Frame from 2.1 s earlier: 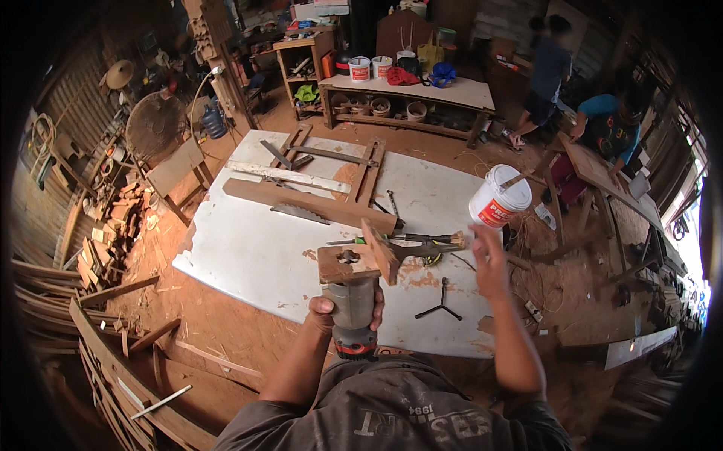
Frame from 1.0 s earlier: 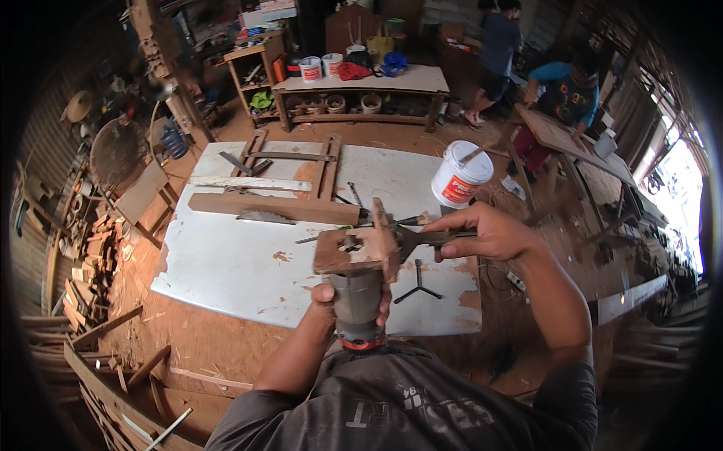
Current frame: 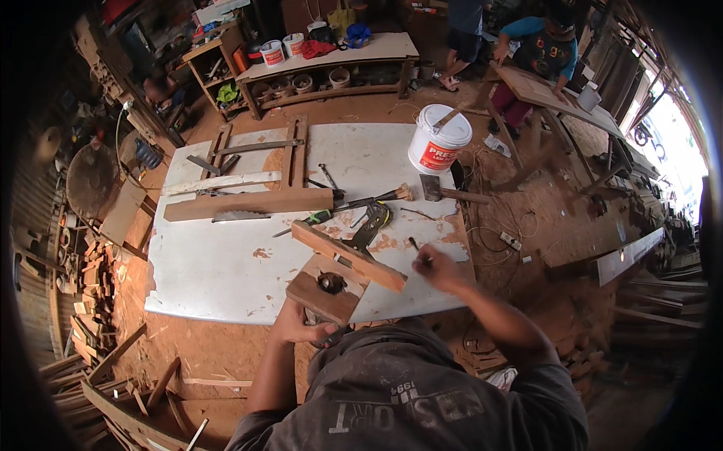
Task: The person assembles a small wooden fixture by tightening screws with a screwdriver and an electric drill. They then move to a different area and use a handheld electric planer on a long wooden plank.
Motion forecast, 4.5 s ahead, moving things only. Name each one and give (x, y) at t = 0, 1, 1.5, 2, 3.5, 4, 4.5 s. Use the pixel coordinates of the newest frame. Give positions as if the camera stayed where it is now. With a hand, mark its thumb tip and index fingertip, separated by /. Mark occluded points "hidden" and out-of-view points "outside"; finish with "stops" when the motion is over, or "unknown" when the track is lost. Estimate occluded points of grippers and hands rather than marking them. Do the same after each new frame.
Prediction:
trim router with wooden base and fence: (330, 293) (364, 325) (300, 281) (316, 284) (326, 291) (327, 284) (324, 284)
black Y-shaped socket wrench: (423, 257) (440, 241) (420, 198) (430, 200) (404, 212) (395, 206) (390, 206)
left hand: (329, 329)/(332, 289) (348, 360)/(352, 316) (264, 296)/(326, 261) (280, 296)/(341, 264) (311, 290)/(326, 240) (328, 283)/(281, 209) (331, 287)/(307, 204)
right hand: (420, 260)/(419, 257) (440, 246)/(410, 254) (402, 238)/(392, 201) (417, 234)/(407, 208) (386, 245)/(379, 224) (380, 235)/(379, 220) (379, 235)/(375, 220)

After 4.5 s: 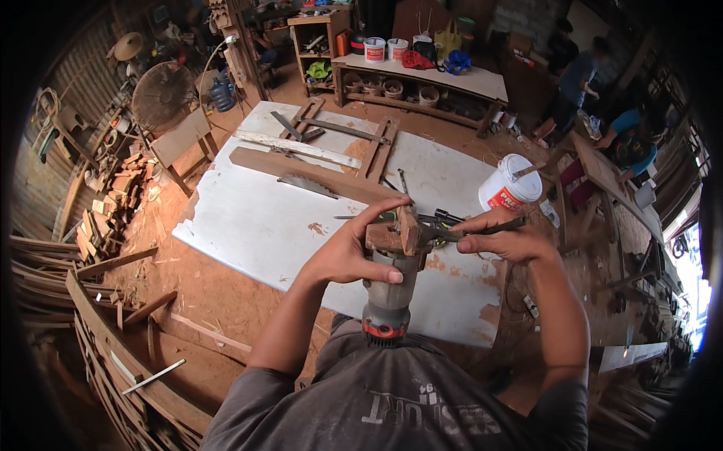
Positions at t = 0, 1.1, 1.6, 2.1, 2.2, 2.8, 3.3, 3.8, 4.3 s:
trim router with wooden base and fence: (392, 276) (389, 277) (388, 277) (389, 274) (390, 275) (388, 274) (390, 272) (390, 287) (388, 294)
black Y-shaped socket wrench: (480, 228) (481, 227) (479, 223) (478, 222) (479, 222) (481, 223) (489, 212) (516, 266) (503, 294)
left hand: (402, 280)/(406, 199) (399, 279)/(402, 199) (398, 276)/(401, 199) (398, 274)/(399, 195) (398, 274)/(399, 195) (400, 274)/(402, 197) (398, 269)/(400, 196) (384, 313)/(414, 251) (374, 318)/(421, 267)
right hand: (458, 250)/(453, 236) (455, 249)/(450, 234) (454, 249)/(450, 234) (454, 248)/(448, 232) (454, 248)/(448, 231) (454, 248)/(448, 232) (474, 222)/(459, 199) (512, 276)/(492, 268) (499, 297)/(476, 297)

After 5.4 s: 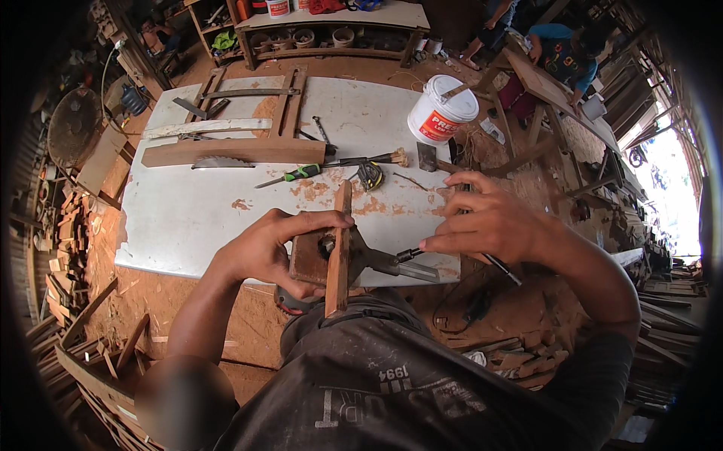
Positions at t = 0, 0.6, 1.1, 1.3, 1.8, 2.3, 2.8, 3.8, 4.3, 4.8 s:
trim router with wooden base and fence: (322, 262) (333, 266) (341, 285) (342, 283) (349, 283) (350, 274) (343, 273) (270, 287) (225, 255) (352, 257)
black Y-shaped socket wrench: (463, 239) (446, 257) (433, 281) (437, 283) (435, 280) (427, 257) (413, 240) (368, 182) (287, 221) (286, 221)
black router power cord with plug: hidden hidden hidden hidden hidden hidden hidden hidden (284, 299) (357, 282)
left hand: (312, 295)/(344, 224) (315, 300)/(359, 238) (329, 309)/(370, 259) (333, 309)/(373, 261) (346, 311)/(374, 258) (353, 298)/(370, 246) (354, 294)/(356, 239) (282, 304)/(267, 251) (206, 237)/(187, 198) (354, 263)/(357, 248)
right hand: (455, 251)/(426, 245) (443, 262)/(422, 259) (422, 290)/(417, 282) (425, 295)/(423, 284) (413, 294)/(419, 282) (405, 251)/(421, 252) (395, 226)/(410, 228) (361, 193)/(359, 184) (294, 233)/(288, 222) (320, 312)/(366, 275)

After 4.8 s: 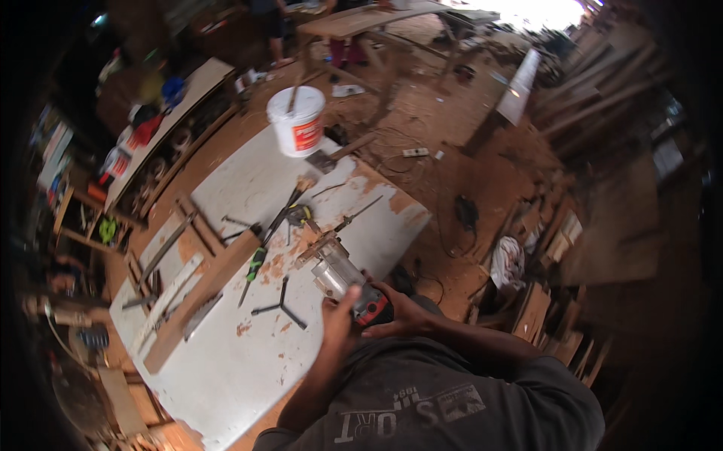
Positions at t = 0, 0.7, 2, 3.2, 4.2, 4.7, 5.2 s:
trim router with wooden base and fence: (346, 282) (87, 311) (481, 136) (406, 88) (393, 135) stops
black router power cord with plug: (367, 309) (401, 236) (471, 179) (374, 190) (383, 176) (385, 177) (390, 169)
left hand: (350, 284)/(342, 273) (76, 336)/(69, 273) (484, 131)/(482, 138) (411, 88)/(411, 95) (399, 132)/(397, 142) stops
right hand: (367, 337)/(367, 282) (536, 202)/(540, 209) (483, 168)/(483, 172) (460, 208)/(462, 215) (406, 157)/(408, 161) (408, 158)/(407, 162) (418, 167)/(419, 173)

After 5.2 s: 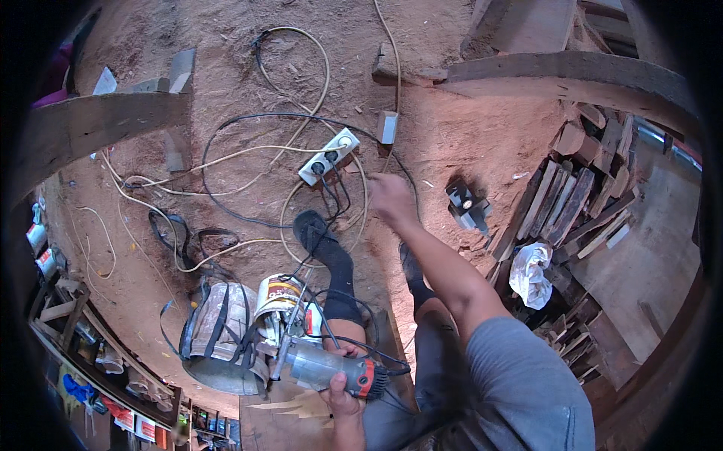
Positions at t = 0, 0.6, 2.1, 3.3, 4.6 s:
trim router with wooden base and fence: (328, 369) (345, 350) hidden hidden hidden
blue electric planer: (467, 206) (468, 225) (506, 103) hidden hidden
left hand: (341, 375)/(336, 350) (369, 356)/(357, 338) unknown
right hand: (367, 184)/(373, 179) (471, 246)/(484, 229) (518, 121)/(518, 126) unknown

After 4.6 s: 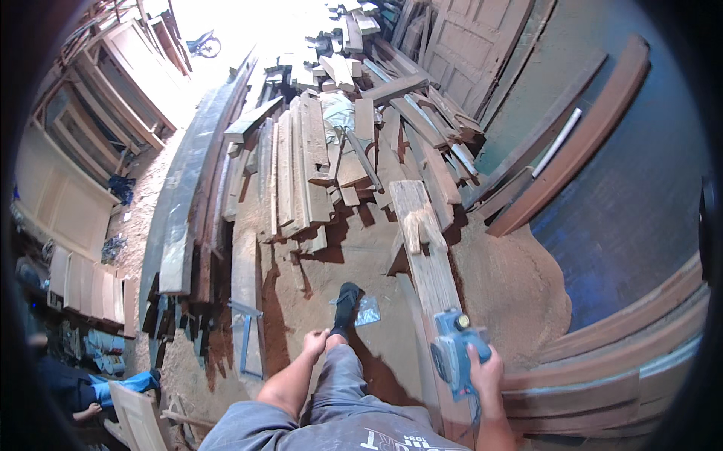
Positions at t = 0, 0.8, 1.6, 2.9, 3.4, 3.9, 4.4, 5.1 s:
blue electric planer: (459, 353) (464, 349) (461, 359) (460, 338) (481, 383) (457, 397) (484, 410) (477, 421)
wooden fence guide with metal bracket: (336, 156) (335, 121) (343, 146) outside outside outside outside outside
left hand: (329, 330)/(324, 332) (337, 174)/(329, 174) (344, 215)/(337, 216) (485, 365)/(468, 352) (495, 384)/(487, 377) (474, 377)/(463, 381) (471, 425)/(490, 390) (474, 411)/(489, 393)
right hand: (470, 346)/(478, 351) (476, 347)/(486, 354) (471, 364)/(480, 368) outside outside outside outside outside

